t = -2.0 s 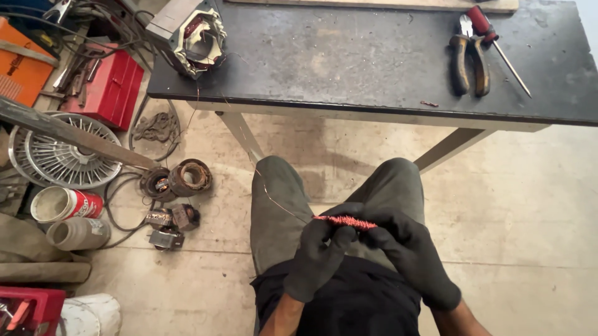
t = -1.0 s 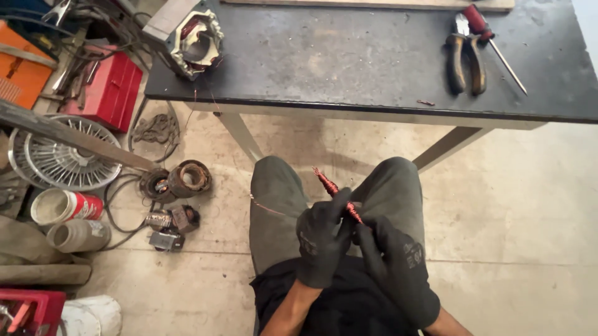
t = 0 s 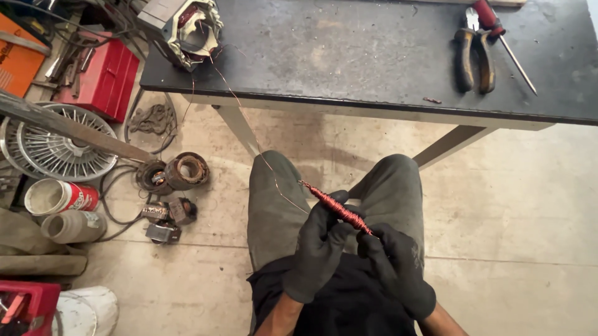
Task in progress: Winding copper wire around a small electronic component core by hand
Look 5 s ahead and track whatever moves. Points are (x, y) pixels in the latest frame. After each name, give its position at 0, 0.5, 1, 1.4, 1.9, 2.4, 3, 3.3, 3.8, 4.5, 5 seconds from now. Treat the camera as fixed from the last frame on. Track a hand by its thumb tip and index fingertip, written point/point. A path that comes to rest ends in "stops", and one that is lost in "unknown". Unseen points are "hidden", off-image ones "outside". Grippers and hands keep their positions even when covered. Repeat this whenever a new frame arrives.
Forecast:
wound copper wire bundle: (337, 208) (334, 210) (335, 209) (327, 208) (320, 210) (313, 200) (307, 184) (303, 169) (288, 155) (252, 135) (234, 118)
left hand: (348, 227)/(343, 196) (338, 223)/(325, 182) (342, 225)/(336, 198) (340, 225)/(325, 197) (324, 223)/(315, 181) (324, 214)/(306, 177) (320, 202)/(301, 163) (310, 184)/(295, 153) (289, 165)/(282, 142) (250, 138)/(247, 120) (228, 119)/(227, 104)
right hand: (368, 241)/(361, 244) (371, 236)/(387, 264) (367, 240)/(360, 259) (353, 248)/(346, 245) (354, 236)/(371, 259) (346, 226)/(345, 255) (345, 208)/(341, 236) (334, 195)/(326, 213) (322, 179)/(315, 198) (292, 161)/(288, 195) (268, 148)/(265, 176)

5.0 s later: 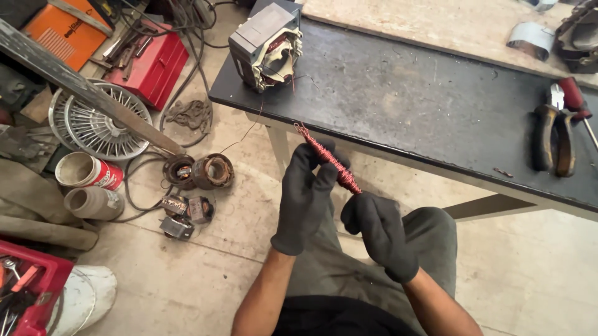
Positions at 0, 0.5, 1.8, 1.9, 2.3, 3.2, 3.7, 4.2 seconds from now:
wound copper wire bundle: (331, 161) (320, 144) (410, 132) (408, 138) (386, 164) (394, 177) (397, 179) (398, 182)
gray motor stator with cream insulation: (266, 49) (266, 49) (266, 49) (266, 49) (286, 41) stops
left hand: (330, 163)/(326, 144) (320, 143)/(316, 128) (330, 28)/outside (320, 25)/(275, 1) (318, 26)/(280, 16) (317, 22)/(281, 18) stops
right hand: (362, 199)/(347, 224) (353, 171)/(339, 198) (422, 109)/(416, 138) (411, 121)/(412, 147) (372, 159)/(381, 173) (379, 173)/(387, 186) (381, 178)/(386, 190) (384, 181)/(388, 191)

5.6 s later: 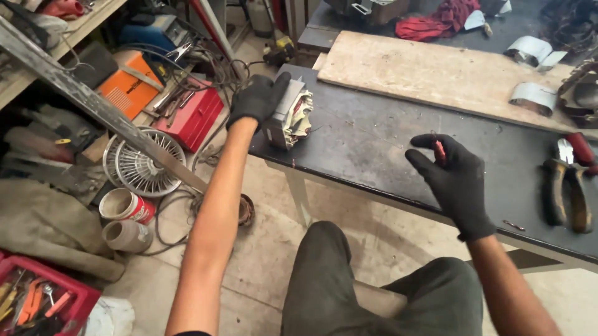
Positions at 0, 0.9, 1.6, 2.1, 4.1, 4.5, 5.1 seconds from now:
wound copper wire bundle: (440, 150) (367, 99) (557, 155) (503, 120) hidden (536, 188) (561, 181)
left hand: (288, 74)/(275, 97) (260, 95)/(262, 95) (261, 117)/(264, 107) (260, 118)/(262, 107) (265, 123)/(269, 99) (262, 114)/(269, 99) (261, 98)/(273, 98)
right hand: (410, 152)/(420, 140) (352, 107)/(354, 102) (525, 149)/(528, 142) (478, 125)/(487, 123) unknown

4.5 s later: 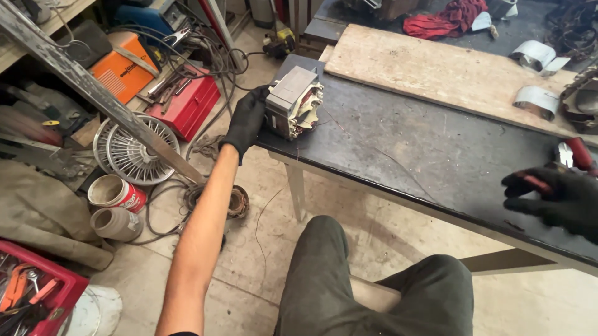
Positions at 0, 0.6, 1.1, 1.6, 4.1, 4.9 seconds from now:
wound copper wire bundle: (536, 183) (558, 177) (526, 173) (522, 188) hidden (352, 100)
left hand: (266, 104)/(274, 88) (268, 87)/(279, 88) (269, 85)/(283, 88) (265, 93)/(270, 88) (265, 113)/(265, 97) (274, 79)/(272, 82)
right hand: (510, 212)/(508, 186) (533, 188)/(526, 188) (500, 180)/(496, 177) (505, 199)/(496, 188) (510, 151)/(520, 142) (336, 112)/(337, 106)

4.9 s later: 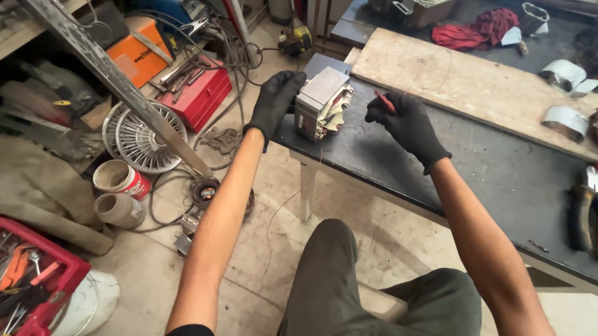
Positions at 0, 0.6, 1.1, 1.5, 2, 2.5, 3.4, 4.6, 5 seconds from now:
wound copper wire bundle: (386, 103) (364, 104) (511, 147) (393, 117) (381, 114) (372, 123) (402, 152) (395, 123) (388, 116)
curved white strip: (565, 121) (565, 121) (565, 121) (487, 127) (482, 113) (471, 106) (476, 115) (491, 115) (486, 112)
left hand: (306, 75)/(302, 77) (292, 96)/(292, 101) (293, 104)/(296, 101) (298, 104)/(297, 98) (295, 103)/(296, 99) (293, 102)/(298, 98) (291, 93)/(297, 105) (292, 96)/(296, 98) (294, 92)/(297, 99)
right hand: (369, 115)/(370, 108) (351, 117)/(355, 112) (496, 149)/(500, 144) (374, 122)/(379, 108) (360, 122)/(362, 115) (362, 138)/(364, 131) (392, 166)/(390, 154) (376, 126)/(383, 111) (370, 121)/(372, 117)

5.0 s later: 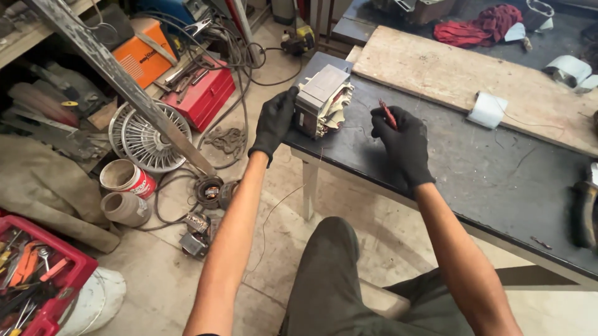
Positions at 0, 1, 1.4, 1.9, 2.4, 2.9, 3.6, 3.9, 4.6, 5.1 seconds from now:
wound copper wire bundle: (389, 116) (506, 175) (420, 134) (388, 111) (380, 114) (515, 148) (389, 117) (360, 105) (512, 158) (376, 119)
left hand: (295, 93)/(299, 99) (292, 95)/(296, 104) (291, 111)/(295, 89) (297, 109)/(298, 87) (295, 104)/(297, 91) (290, 100)/(294, 97) (298, 112)/(296, 89) (306, 112)/(300, 83) (292, 99)/(296, 98) (298, 110)/(296, 92)
right hand: (371, 120)/(373, 117) (487, 180)/(491, 171) (394, 133)/(399, 119) (371, 114)/(373, 110) (367, 123)/(368, 118) (497, 152)/(504, 138) (370, 122)/(371, 116) (352, 111)/(351, 107) (495, 162)/(498, 148) (358, 125)/(361, 117)

